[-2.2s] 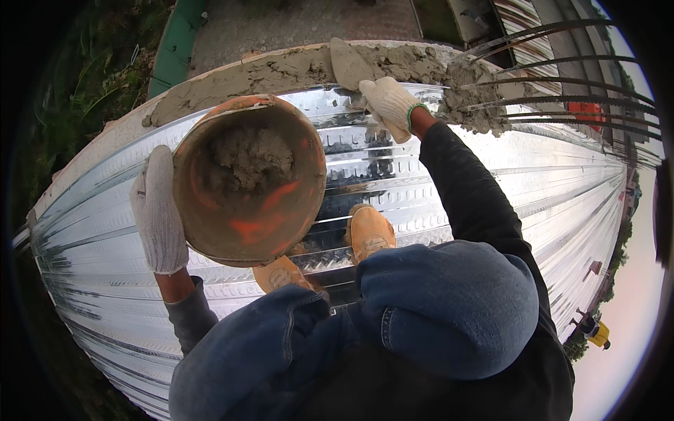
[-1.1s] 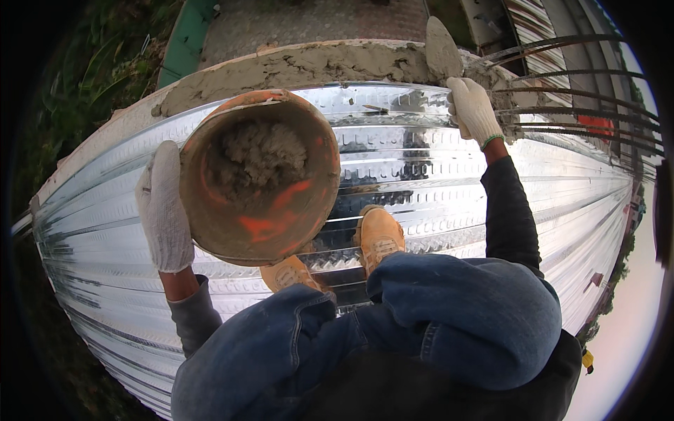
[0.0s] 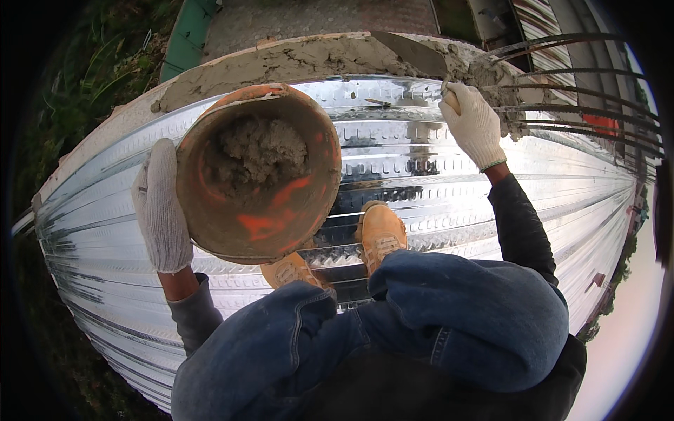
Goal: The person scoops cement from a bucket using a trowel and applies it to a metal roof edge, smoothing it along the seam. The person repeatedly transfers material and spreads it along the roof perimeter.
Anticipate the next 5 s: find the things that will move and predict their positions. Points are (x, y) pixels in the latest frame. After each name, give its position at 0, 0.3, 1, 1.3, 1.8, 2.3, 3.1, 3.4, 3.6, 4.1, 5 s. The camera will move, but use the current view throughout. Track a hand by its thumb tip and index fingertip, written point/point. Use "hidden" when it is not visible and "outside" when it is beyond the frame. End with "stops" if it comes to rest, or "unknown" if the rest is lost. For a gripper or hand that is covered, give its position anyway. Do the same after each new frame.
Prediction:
orange cement bucket: (258, 175) (259, 174) (260, 176) (263, 175) (271, 176) (268, 176) (272, 175) (280, 179) (281, 180) (274, 177) (274, 177)
wooden-handled trowel: (419, 59) (401, 62) (403, 51) (452, 61) (469, 70) (472, 53) (482, 61) (464, 57) (482, 78) (453, 62) (493, 78)
left hand: (158, 151)/(173, 149) (162, 149)/(177, 148) (163, 149)/(180, 147) (166, 148)/(183, 148) (179, 144)/(193, 141) (173, 152)/(188, 147) (178, 149)/(193, 145) (197, 147)/(208, 149) (201, 149)/(210, 152) (185, 139)/(199, 150) (183, 140)/(198, 148)
right hand: (446, 102)/(451, 90) (436, 97)/(439, 81) (425, 96)/(432, 91) (458, 86)/(465, 94) (476, 102)/(473, 116) (462, 89)/(472, 86) (466, 95)/(476, 94) (449, 89)/(456, 87) (460, 107)/(469, 108) (454, 73)/(443, 70) (478, 79)/(470, 83)

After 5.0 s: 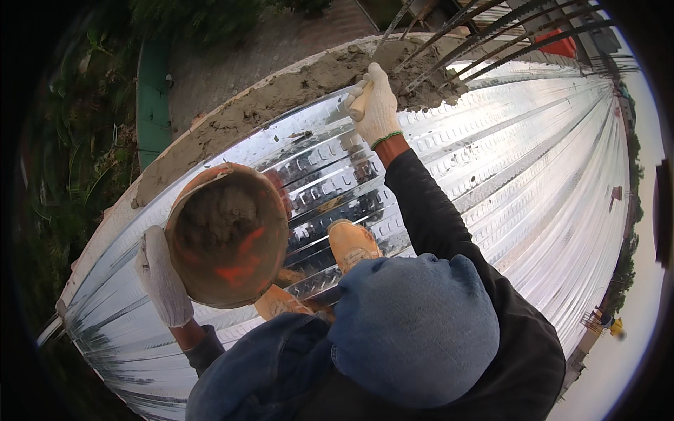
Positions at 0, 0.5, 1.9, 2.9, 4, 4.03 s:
orange cement bucket: (226, 236) (218, 238) (219, 236) (222, 239) (206, 243) (207, 243)
wooden-handled trowel: (385, 58) (381, 56) (392, 58) (375, 70) (210, 217) (213, 219)
left hand: (150, 232)/(163, 234) (140, 236)/(154, 239) (141, 234)/(155, 235) (153, 235)/(166, 231) (140, 224)/(154, 218) (142, 222)/(156, 215)
right hand: (372, 68)/(367, 74) (376, 61)/(365, 70) (375, 70)/(369, 80) (398, 119)/(402, 111) (268, 212)/(255, 200) (273, 215)/(260, 204)

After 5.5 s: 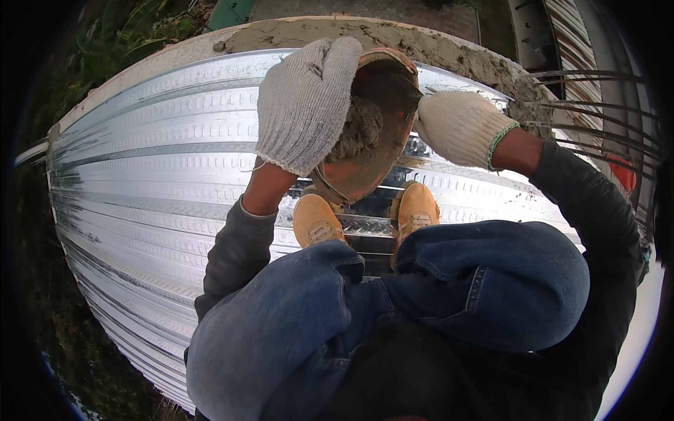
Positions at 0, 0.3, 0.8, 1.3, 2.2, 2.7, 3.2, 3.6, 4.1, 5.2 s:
orange cement bucket: (366, 126) (358, 122) (356, 115) (355, 117) (326, 120) (327, 119) (330, 122) (334, 121) (337, 118) (359, 123)
wooden-handled trowel: (396, 93) (396, 127) (388, 119) (387, 134) (517, 86) (460, 60) (493, 74) (395, 44) (473, 58) (406, 115)
left hand: (342, 71)/(339, 52) (323, 58)/(318, 63) (308, 43)/(311, 68) (295, 48)/(300, 61) (245, 57)/(257, 65) (243, 56)/(256, 65) (249, 63)/(260, 71) (249, 65)/(261, 81) (257, 64)/(271, 73) (319, 72)/(313, 70)
right hand: (425, 131)/(430, 122) (409, 149)/(432, 169) (426, 161)/(431, 180) (424, 172)/(427, 198) (519, 107)/(514, 120) (467, 82)/(463, 98) (499, 87)/(500, 105) (407, 68)/(412, 73) (485, 84)/(492, 98) (441, 143)/(453, 136)

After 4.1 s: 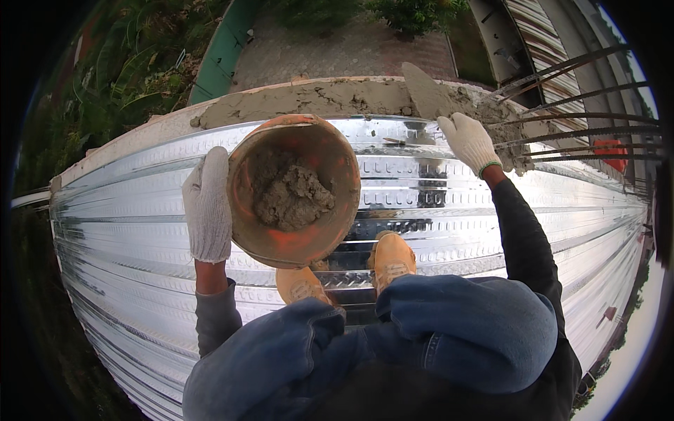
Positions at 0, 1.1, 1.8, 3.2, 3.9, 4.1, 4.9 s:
orange cement bucket: (293, 192) (307, 197) (289, 191) (323, 198) (308, 192) (298, 194) (286, 190)
wooden-handled trowel: (429, 97) (361, 175) (305, 193) (362, 191) (327, 225) (332, 218) (380, 154)
left hand: (217, 153)/(232, 157) (263, 159)/(264, 152) (216, 150)/(235, 156) (286, 158)/(283, 153) (234, 147)/(243, 147) (219, 150)/(233, 149) (201, 154)/(221, 165)
right hand: (444, 121)/(455, 132) (397, 197)/(409, 186) (353, 196)/(373, 218) (410, 213)/(416, 203) (374, 245)/(387, 240) (379, 243)/(391, 236) (419, 192)/(423, 194)

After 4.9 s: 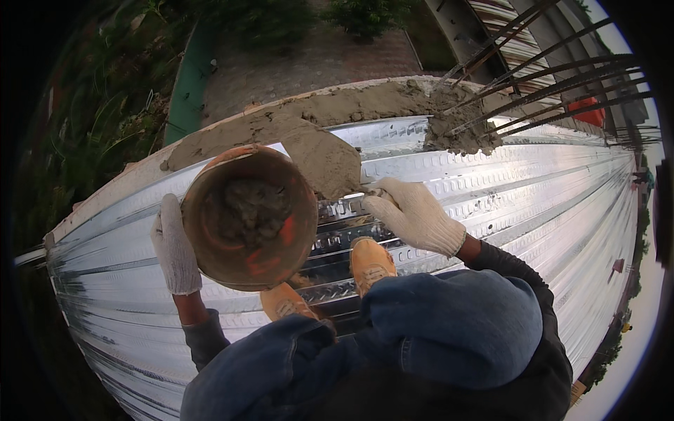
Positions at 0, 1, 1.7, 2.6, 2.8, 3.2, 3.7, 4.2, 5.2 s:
orange cement bucket: (250, 218) (244, 217) (230, 224) outside outside outside outside outside (90, 396)
wooden-handled trowel: (329, 166) (414, 111) (352, 148) (245, 92) (186, 68) (28, 251) (69, 236) hidden hidden
left hand: (167, 198)/(187, 205) (157, 208)/(177, 217) (199, 212)/(201, 222) outside outside outside outside outside unknown
right hand: (371, 195)/(380, 196) (419, 124)/(429, 132) (364, 182)/(372, 182) (436, 141)/(447, 122) (236, 89)/(289, 73) (35, 287)/(41, 290) (68, 263)/(84, 241) unknown

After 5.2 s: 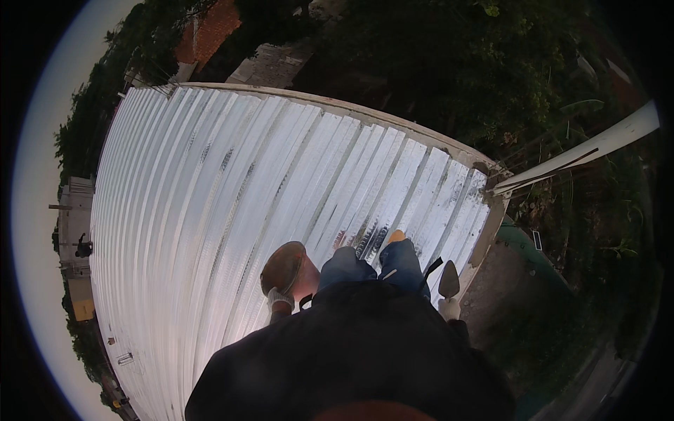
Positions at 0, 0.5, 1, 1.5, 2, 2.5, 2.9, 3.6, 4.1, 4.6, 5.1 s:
orange cement bucket: (290, 273) (292, 262) (265, 161) (313, 105) (323, 106) (323, 108) (319, 112) stops
wooden-handled trowel: (449, 283) (461, 139) (394, 115) (342, 102) (333, 110) (324, 117) (341, 112) (357, 118) (350, 123) stops
left hand: (272, 287)/(273, 287) (281, 267)/(283, 273) (253, 169)/(250, 172) (299, 99)/(298, 105) (320, 94)/(318, 98) (318, 96)/(316, 99) (310, 99)/(309, 102) stops
right hand: (441, 298)/(444, 302) (459, 159)/(461, 168) (392, 125)/(398, 133) (356, 105)/(358, 104) (341, 112)/(344, 111) (336, 117)/(341, 120) (356, 112)/(360, 115) (363, 129)/(365, 126) stops

